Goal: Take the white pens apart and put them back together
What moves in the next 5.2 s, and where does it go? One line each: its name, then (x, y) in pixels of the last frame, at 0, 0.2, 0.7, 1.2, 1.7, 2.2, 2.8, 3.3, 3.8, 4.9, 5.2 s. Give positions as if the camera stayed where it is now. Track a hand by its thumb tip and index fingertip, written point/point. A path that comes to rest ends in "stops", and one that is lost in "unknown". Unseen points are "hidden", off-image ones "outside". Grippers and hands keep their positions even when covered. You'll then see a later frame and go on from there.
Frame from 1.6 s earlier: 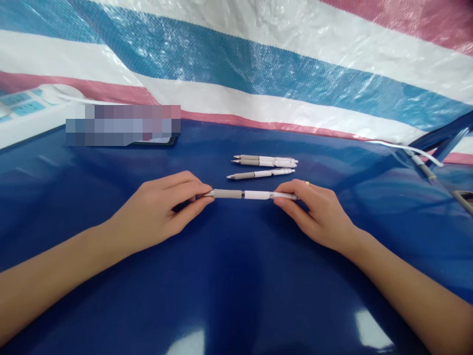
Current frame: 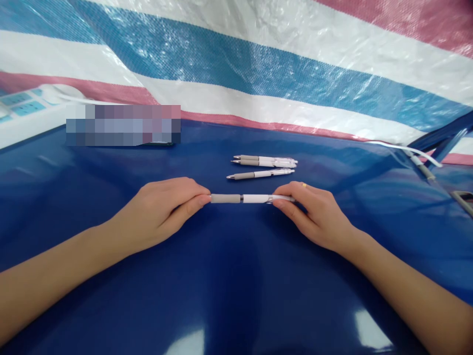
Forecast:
white pen barrel with refill: (254, 198) (254, 199) (254, 198) (254, 198) (253, 200) (250, 202) (249, 203) (250, 206) (247, 206) (250, 200) (249, 200)
left hand: (202, 199)/(207, 205) (204, 202)/(208, 202) (203, 201)/(209, 197) (203, 199)/(205, 210) (211, 206)/(212, 199) (209, 209)/(217, 203) (209, 209)/(215, 207) (211, 212)/(218, 208) (214, 205)/(206, 219) (213, 200)/(221, 195) (211, 203)/(223, 193)
right hand: (275, 205)/(271, 204) (275, 205)/(272, 205) (276, 203)/(273, 203) (276, 206)/(272, 204) (274, 207)/(272, 205) (272, 210)/(270, 206) (271, 209)/(270, 207) (268, 210)/(267, 213) (279, 217)/(272, 210) (275, 209)/(271, 204) (273, 206)/(270, 206)

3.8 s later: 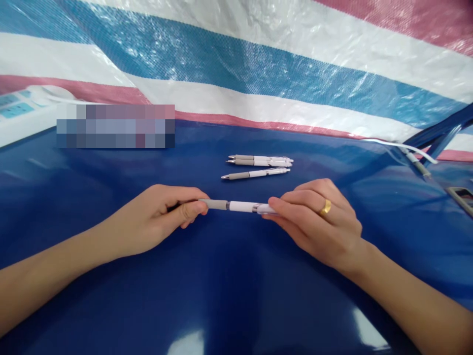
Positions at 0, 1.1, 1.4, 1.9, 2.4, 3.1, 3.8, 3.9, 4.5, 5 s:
white pen barrel with refill: (242, 206) (245, 200) (244, 200) (256, 186) (248, 197) (238, 213) stops
grey pen grip section: (217, 204) (217, 199) (216, 199) (231, 183) (223, 196) (213, 214) stops
left hand: (207, 206)/(201, 220) (206, 200)/(215, 195) (205, 204)/(217, 193) (202, 195)/(204, 194) (210, 206)/(209, 183) (211, 221)/(202, 221) (209, 217)/(205, 217) (210, 216)/(206, 217) (212, 219)/(211, 213) (213, 219)/(215, 210)
right hand: (273, 217)/(266, 210) (270, 209)/(266, 203) (268, 206)/(266, 205) (275, 191)/(275, 196) (271, 199)/(270, 204) (263, 221)/(258, 215) (265, 211)/(262, 210) (264, 214)/(262, 202) (264, 213)/(264, 210) (262, 215)/(255, 207)

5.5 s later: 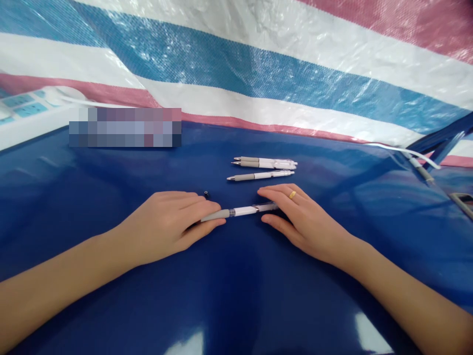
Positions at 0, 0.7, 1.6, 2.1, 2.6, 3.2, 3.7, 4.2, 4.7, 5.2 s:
white pen barrel with refill: (247, 210) (250, 215) (262, 197) (269, 187) (262, 197) (290, 164) (269, 150) (266, 156) stops
grey pen grip section: (216, 215) (218, 222) (209, 207) (205, 198) (216, 224) (218, 214) (218, 212) (213, 210) (239, 213) (235, 222)
silver pen tip cone: (206, 193) (206, 193) (206, 193) (206, 193) (206, 193) (206, 193) (206, 193) (206, 193) (213, 206) (221, 222)
left hand: (220, 222)/(221, 215) (220, 226)/(222, 220) (210, 210)/(215, 206) (209, 201)/(211, 199) (210, 227)/(224, 221) (215, 215)/(222, 212) (211, 217)/(221, 214) (187, 191)/(206, 192) (205, 201)/(213, 202) (218, 223)/(225, 220)
right hand: (265, 218)/(258, 202) (265, 220)/(263, 211) (277, 201)/(267, 196) (284, 193)/(275, 189) (279, 201)/(268, 196) (306, 173)/(296, 165) (276, 150)/(271, 152) (222, 217)/(216, 196) (251, 218)/(238, 212) (249, 230)/(237, 220)

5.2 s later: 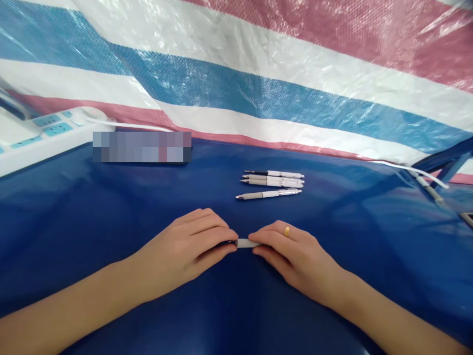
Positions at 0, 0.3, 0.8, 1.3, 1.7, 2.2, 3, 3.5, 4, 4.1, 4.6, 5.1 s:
silver pen tip cone: (233, 242) (233, 240) hidden hidden hidden hidden (233, 232) (234, 235) (232, 232) (233, 234) (231, 235) (229, 235)
left hand: (230, 244)/(237, 241) (231, 241)/(238, 239) (231, 240)/(240, 234) (234, 238)/(237, 235) (232, 240)/(239, 235) (231, 244)/(242, 236) (230, 234)/(233, 236) (227, 237)/(233, 238) (229, 236)/(231, 237) (230, 237)/(230, 238) (234, 240)/(232, 235) (234, 239)/(231, 238)
right hand: (261, 252)/(249, 241) (259, 251)/(248, 239) (256, 256)/(249, 238) (263, 242)/(255, 235) (263, 244)/(257, 239) (261, 244)/(256, 243) (266, 238)/(257, 234) (265, 238)/(256, 234) (265, 239)/(258, 234) (266, 239)/(259, 233) (267, 241)/(262, 238) (261, 245)/(257, 224)

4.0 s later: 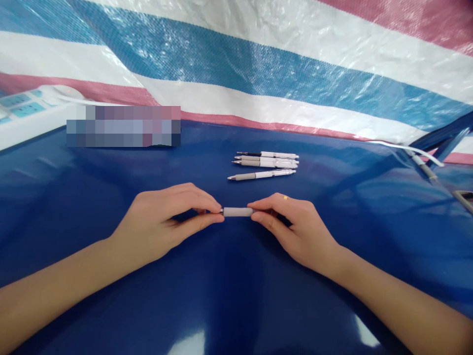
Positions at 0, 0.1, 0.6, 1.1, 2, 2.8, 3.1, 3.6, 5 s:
grey pen grip section: (237, 212) (238, 213) (238, 214) (238, 212) (238, 215) (237, 215) (237, 216) (235, 209) (235, 170)
silver pen tip cone: (221, 211) (222, 213) (220, 215) (218, 215) (219, 216) (219, 216) (218, 214) (216, 212) (221, 168)
white pen barrel with refill: (262, 175) (262, 175) (262, 175) (262, 175) (262, 175) (262, 175) (262, 175) (262, 175) (263, 224)
grey pen grip section: (245, 177) (245, 177) (245, 177) (245, 177) (245, 177) (245, 177) (245, 177) (245, 177) (292, 215)
left hand: (217, 215)/(219, 216) (218, 217)/(219, 217) (223, 219)/(222, 216) (223, 218)/(221, 218) (223, 220)/(221, 216) (224, 220)/(219, 218) (224, 224)/(219, 219) (220, 217)/(217, 214) (229, 260)/(231, 238)
right hand: (255, 217)/(248, 213) (255, 217)/(248, 212) (256, 219)/(251, 216) (250, 224)/(247, 204) (252, 222)/(248, 213) (250, 225)/(249, 217) (254, 219)/(249, 217) (260, 206)/(255, 192) (260, 236)/(261, 230)

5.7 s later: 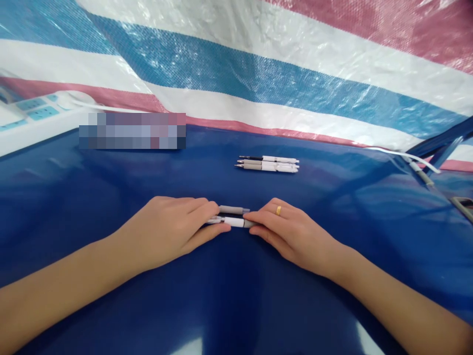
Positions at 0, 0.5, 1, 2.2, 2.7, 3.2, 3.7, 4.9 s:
white pen barrel with refill: (234, 222) (233, 223) (234, 218) (229, 212) (229, 213) (227, 208) (226, 200) (214, 180)
grey pen grip section: (249, 224) (249, 221) (252, 219) (251, 211) (250, 211) (255, 207) (279, 190) (266, 204)
right hand: (255, 230)/(242, 220) (254, 227)/(253, 227) (253, 228)/(249, 223) (255, 220)/(256, 209) (259, 214)/(256, 215) (261, 213)/(260, 210) (285, 190)/(285, 186) (270, 210)/(264, 191)

